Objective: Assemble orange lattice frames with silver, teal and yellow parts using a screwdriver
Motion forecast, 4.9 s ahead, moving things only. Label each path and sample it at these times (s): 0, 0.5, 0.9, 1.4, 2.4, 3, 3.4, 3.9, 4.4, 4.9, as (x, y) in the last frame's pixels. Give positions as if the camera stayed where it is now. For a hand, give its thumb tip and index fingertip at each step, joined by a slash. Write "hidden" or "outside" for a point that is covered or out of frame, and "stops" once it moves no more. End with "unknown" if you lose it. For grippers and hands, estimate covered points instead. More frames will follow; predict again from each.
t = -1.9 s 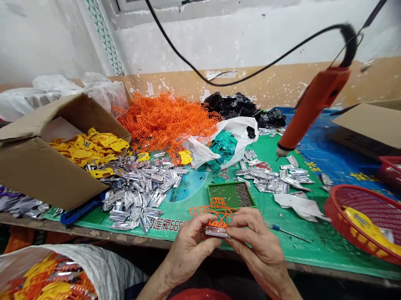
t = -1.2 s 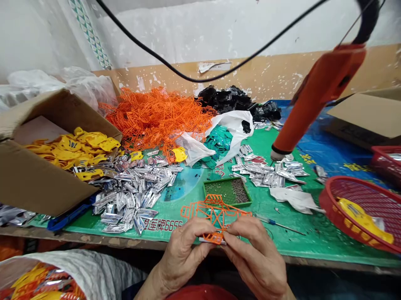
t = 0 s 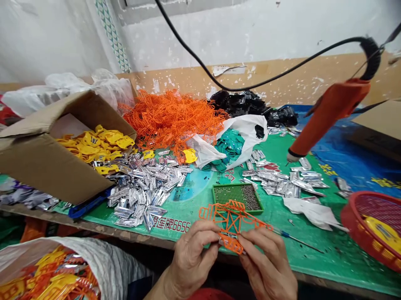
orange lattice frame: (232, 222) (230, 223) (229, 225) (217, 246) hidden (202, 224) stops
orange electric screwdriver: (325, 118) (325, 118) (325, 118) (325, 118) (287, 107) (243, 135) (239, 134) (248, 145) (247, 151) (245, 151)
silver plastic part: (228, 237) (228, 239) (227, 239) (220, 250) hidden (201, 217) (202, 216) stops
left hand: (212, 241)/(223, 243) (212, 245)/(223, 248) (212, 240)/(227, 239) (221, 258)/(218, 264) unknown
right hand: (245, 248)/(236, 242) (244, 253)/(235, 246) (239, 249)/(232, 245) (225, 246)/(226, 256) (270, 135)/(283, 116) (225, 154)/(235, 148) (222, 158)/(230, 143) (229, 161)/(234, 159) (227, 165)/(231, 165) (226, 164)/(232, 164)

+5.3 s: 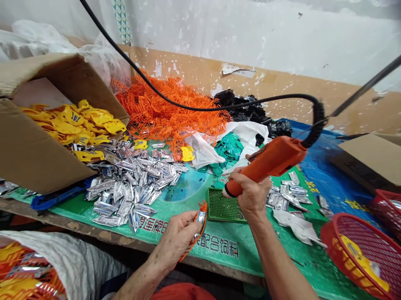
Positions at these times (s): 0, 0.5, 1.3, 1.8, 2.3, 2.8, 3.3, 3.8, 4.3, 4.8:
orange lattice frame: (200, 228) (201, 227) (201, 229) (201, 230) (200, 236) (195, 225) (193, 219) (196, 218) stops
orange electric screwdriver: (264, 164) (286, 185) (280, 198) (282, 200) (283, 200) (315, 180) (263, 165) (262, 165) (261, 164) (258, 164)
silver plastic part: (200, 219) (200, 222) (201, 223) (201, 224) (200, 227) (193, 217) (189, 211) (193, 211) (192, 211) (194, 216)
left hand: (207, 221)/(209, 227) (207, 227)/(211, 227) (208, 228)/(212, 229) (209, 228)/(210, 232) (209, 231)/(211, 236) (202, 220)/(204, 217) (195, 214)/(192, 216) (197, 213)/(198, 212) (197, 212)/(196, 212) (196, 210)/(192, 217)
right hand: (232, 172)/(237, 172) (242, 192)/(257, 162) (225, 208)/(243, 171) (227, 207)/(243, 172) (222, 209)/(239, 180) (250, 187)/(266, 158) (230, 173)/(233, 175) (228, 173)/(232, 174) stops

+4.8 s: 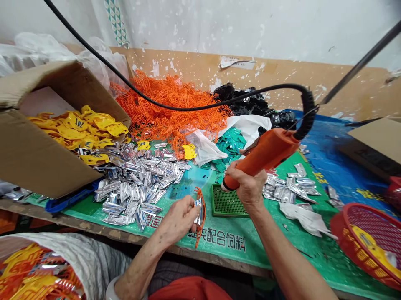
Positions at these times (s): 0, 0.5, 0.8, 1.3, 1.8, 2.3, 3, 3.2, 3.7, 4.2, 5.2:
orange lattice frame: (202, 215) (202, 218) (201, 221) (202, 222) (201, 223) (199, 223) (204, 221) (210, 231) (204, 291) (188, 255) (136, 267)
orange electric screwdriver: (260, 157) (284, 164) (268, 194) (271, 193) (263, 190) (267, 204) (337, 177) (323, 176) hidden hidden hidden
silver plastic part: (199, 212) (200, 214) (199, 218) (200, 218) (201, 220) (199, 222) (199, 222) (203, 230) (200, 262) hidden hidden
left hand: (200, 206)/(196, 213) (203, 207)/(199, 215) (202, 210)/(199, 217) (203, 210)/(201, 217) (203, 210)/(201, 217) (201, 214)/(198, 219) (202, 212)/(201, 220) (210, 233)/(202, 228) (206, 264)/(205, 259) (185, 266)/(188, 234) (130, 235)/(147, 233)
right hand: (227, 168)/(233, 167) (246, 175)/(259, 153) (226, 205)/(242, 170) (218, 206)/(233, 163) (209, 207)/(226, 169) (206, 214)/(214, 191) (255, 188)/(269, 166) (264, 175)/(273, 169) (237, 272)/(215, 255) (200, 264)/(202, 267) (161, 227)/(167, 218)

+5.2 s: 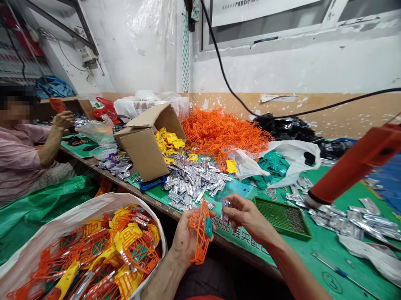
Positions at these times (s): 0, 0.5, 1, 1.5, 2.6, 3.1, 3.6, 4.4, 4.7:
orange lattice frame: (201, 231) (242, 244) (260, 227) (258, 219) (246, 216) (247, 219) (248, 221) (256, 221) (258, 224)
silver plastic part: (225, 211) (255, 250) (265, 251) (258, 242) (242, 228) (243, 230) (244, 233) (252, 234) (255, 238)
left hand: (198, 208)/(208, 210) (245, 221)/(237, 201) (258, 234)/(259, 215) (259, 257)/(252, 224) (251, 231)/(241, 222) unknown
right hand: (220, 207)/(221, 206) (256, 245)/(244, 221) (270, 246)/(264, 237) (267, 237)/(266, 231) (368, 250)/(389, 232) (270, 241)/(262, 219) (383, 252)/outside (374, 240)/(398, 235) (265, 245)/(263, 238)

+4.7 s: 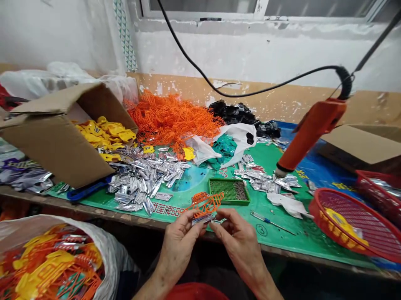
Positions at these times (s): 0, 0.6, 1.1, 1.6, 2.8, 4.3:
orange lattice frame: (206, 206) (209, 209) (220, 214) (221, 219) (219, 219) (221, 225)
silver plastic part: hidden (207, 195) (217, 196) (219, 203) (219, 204) (222, 210)
silver plastic part: (203, 219) (210, 226) (217, 237) (223, 241) (221, 233) (220, 238)
left hand: (206, 220)/(206, 212) (209, 228)/(210, 220) (216, 243)/(216, 228) (220, 248)/(222, 243) (210, 238)/(223, 238) (213, 237)/(220, 241)
right hand: (210, 223)/(211, 217) (218, 229)/(216, 223) (228, 243)/(229, 233) (231, 245)/(231, 235) (230, 244)/(227, 229) (231, 244)/(225, 240)

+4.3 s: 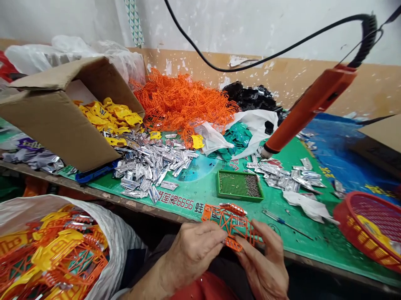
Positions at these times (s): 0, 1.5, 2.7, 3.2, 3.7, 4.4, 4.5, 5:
orange lattice frame: (231, 223) (204, 218) (205, 194) (206, 200) stops
orange electric screwdriver: (305, 110) (305, 110) (269, 129) (262, 134) (261, 137) (281, 125) (280, 124) (265, 128)
silver plastic part: (229, 238) (205, 211) (205, 193) (206, 194) stops
left hand: (222, 238)/(230, 242) (212, 212)/(220, 220) (210, 192)/(215, 204) (210, 194)/(218, 198) (212, 195)/(220, 197) unknown
right hand: (240, 245)/(235, 240) (302, 178)/(322, 163) (238, 157)/(245, 151) (233, 160)/(237, 157) (230, 162)/(234, 163) (243, 154)/(250, 141) (243, 153)/(251, 140) (242, 155)/(255, 128)

